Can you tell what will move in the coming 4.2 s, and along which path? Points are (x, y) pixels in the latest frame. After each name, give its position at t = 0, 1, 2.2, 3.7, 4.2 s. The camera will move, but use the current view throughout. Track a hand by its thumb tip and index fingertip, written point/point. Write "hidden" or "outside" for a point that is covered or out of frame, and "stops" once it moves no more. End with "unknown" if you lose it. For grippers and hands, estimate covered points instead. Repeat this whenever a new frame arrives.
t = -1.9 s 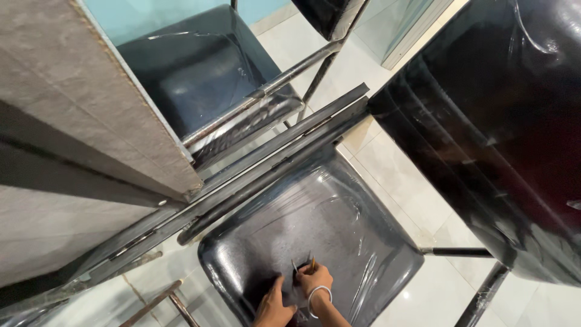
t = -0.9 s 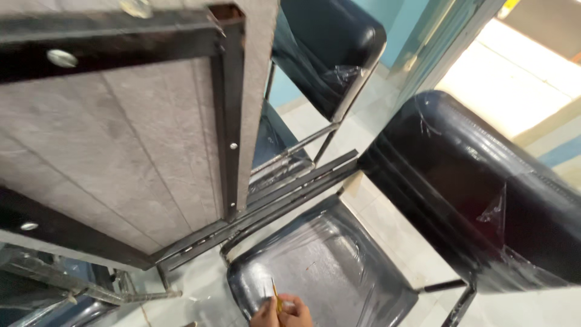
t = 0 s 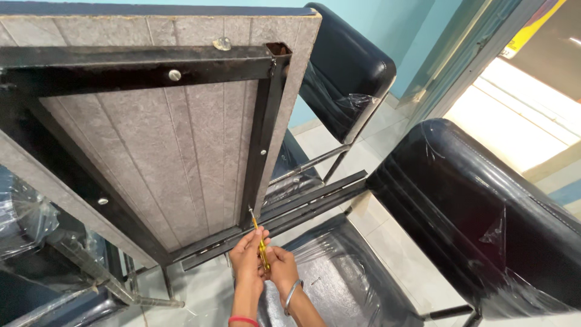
left hand: (259, 232)/(261, 230) (261, 231)/(263, 232) (156, 234)/(116, 220) (143, 222)/(83, 188) (146, 224)/(83, 190)
right hand: (268, 248)/(257, 256) (269, 246)/(260, 255) (267, 237)/(256, 246) (270, 228)/(247, 235) (266, 230)/(260, 235)

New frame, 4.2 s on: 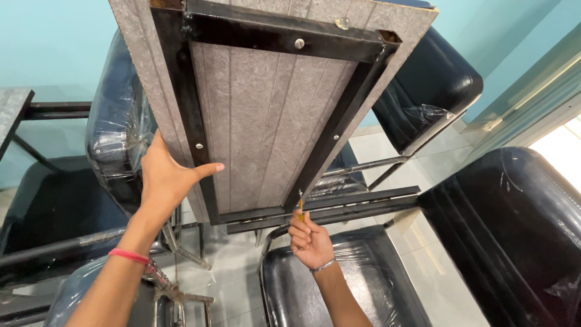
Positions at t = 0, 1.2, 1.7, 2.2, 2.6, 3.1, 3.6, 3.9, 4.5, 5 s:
yellow-handled screwdriver: (301, 213) (303, 209) (301, 211) (301, 209) (300, 208) (302, 228) (342, 193) (339, 189) (334, 183) (334, 180)
left hand: (219, 168)/(181, 126) (219, 170)/(176, 128) (216, 170)/(174, 130) (218, 172)/(172, 130) (217, 171)/(173, 134) (211, 167)/(153, 128) (209, 158)/(157, 105) (201, 150)/(129, 94) (207, 149)/(146, 100) (207, 147)/(149, 102)
right hand: (307, 211)/(301, 214) (305, 210)/(298, 223) (299, 212)/(303, 219) (300, 206)/(297, 217) (302, 211)/(298, 229) (297, 231)/(299, 224) (335, 191)/(339, 186) (331, 186)/(332, 181) (343, 172)/(324, 170) (340, 169)/(337, 168)

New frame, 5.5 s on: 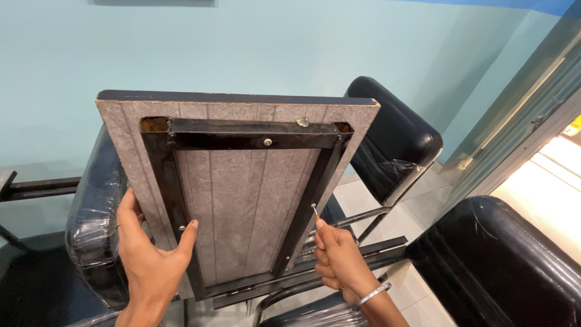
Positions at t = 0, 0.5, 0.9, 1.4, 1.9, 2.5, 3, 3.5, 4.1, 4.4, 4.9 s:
yellow-handled screwdriver: (318, 221) (319, 220) (317, 219) (311, 216) (298, 245) outside outside (222, 326) (207, 316) (208, 310) (202, 308)
left hand: (194, 224)/(137, 187) (192, 226)/(133, 189) (189, 229)/(129, 191) (187, 229)/(126, 191) (190, 226)/(126, 189) (199, 233)/(136, 211) (189, 261)/(175, 234) (178, 264)/(161, 240) (164, 265)/(163, 249) (165, 263)/(161, 245) (160, 263)/(159, 247)
right hand: (321, 221)/(324, 247) (319, 225)/(323, 245) (318, 222)/(325, 244) (313, 219)/(322, 245) (295, 250)/(301, 272) outside outside outside/(218, 326) outside/(204, 314) (201, 325)/(206, 309) (198, 310)/(194, 301)

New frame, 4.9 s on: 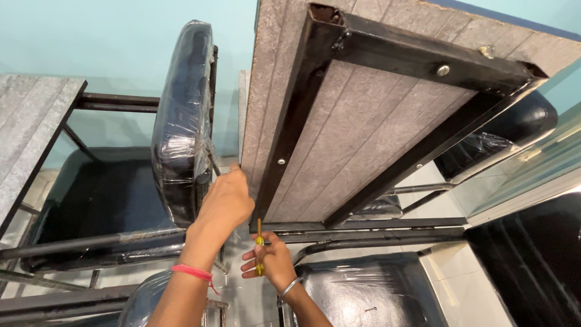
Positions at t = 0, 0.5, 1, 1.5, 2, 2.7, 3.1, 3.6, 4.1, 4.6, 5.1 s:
yellow-handled screwdriver: (260, 245) (261, 241) (263, 246) (276, 236) (291, 222) (297, 219) (294, 261) (353, 323) outside outside outside
left hand: (237, 194)/(235, 179) (238, 195)/(236, 172) (238, 196)/(233, 170) (246, 198)/(228, 169) (257, 203)/(246, 185) (263, 197)/(247, 171) (266, 205)/(245, 202) (312, 232)/(293, 244) (406, 308)/(412, 307) outside/(409, 323) outside/(403, 313)
right hand: (257, 246)/(253, 237) (251, 248)/(261, 245) (261, 242)/(253, 239) (279, 248)/(277, 233) (296, 228)/(294, 215) (300, 225)/(297, 216) (302, 269)/(296, 264) (352, 318)/(345, 313) outside outside outside

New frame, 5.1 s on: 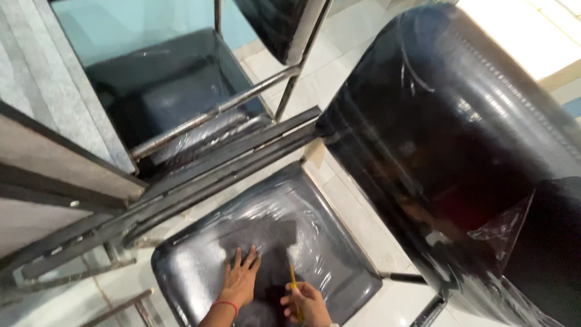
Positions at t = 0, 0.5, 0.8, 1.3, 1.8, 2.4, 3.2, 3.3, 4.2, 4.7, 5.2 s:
yellow-handled screwdriver: (295, 289) (299, 290) (305, 291) (290, 281) (209, 307) outside outside outside outside outside outside
long silver screw: (255, 250) (256, 248) (251, 263) (276, 272) (211, 285) (89, 310) (19, 276) (14, 272) (8, 254) (16, 254) (10, 255)
left hand: (243, 290)/(259, 255) (251, 278)/(254, 248) (259, 287)/(251, 261) (277, 319)/(272, 285) outside outside outside outside outside outside outside
right hand: (295, 288)/(288, 289) (298, 288)/(293, 288) (305, 291)/(300, 292) (281, 284)/(284, 284) (196, 318)/(200, 314) outside outside outside outside outside outside

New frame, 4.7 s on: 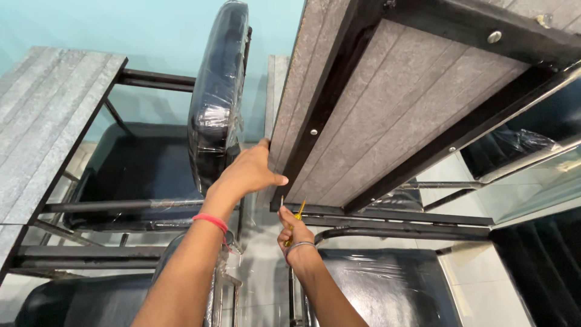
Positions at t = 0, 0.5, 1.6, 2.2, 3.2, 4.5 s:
yellow-handled screwdriver: (297, 218) (298, 216) (296, 213) (294, 211) (295, 210) (298, 235)
left hand: (285, 183)/(264, 142) (286, 181)/(265, 145) (286, 179)/(265, 150) (286, 178)/(264, 149) (286, 177)/(263, 146) (275, 192)/(259, 175)
right hand: (283, 208)/(285, 209) (285, 206)/(286, 206) (285, 205)/(287, 208) (284, 202)/(284, 205) (282, 201)/(283, 201) (298, 221)/(287, 225)

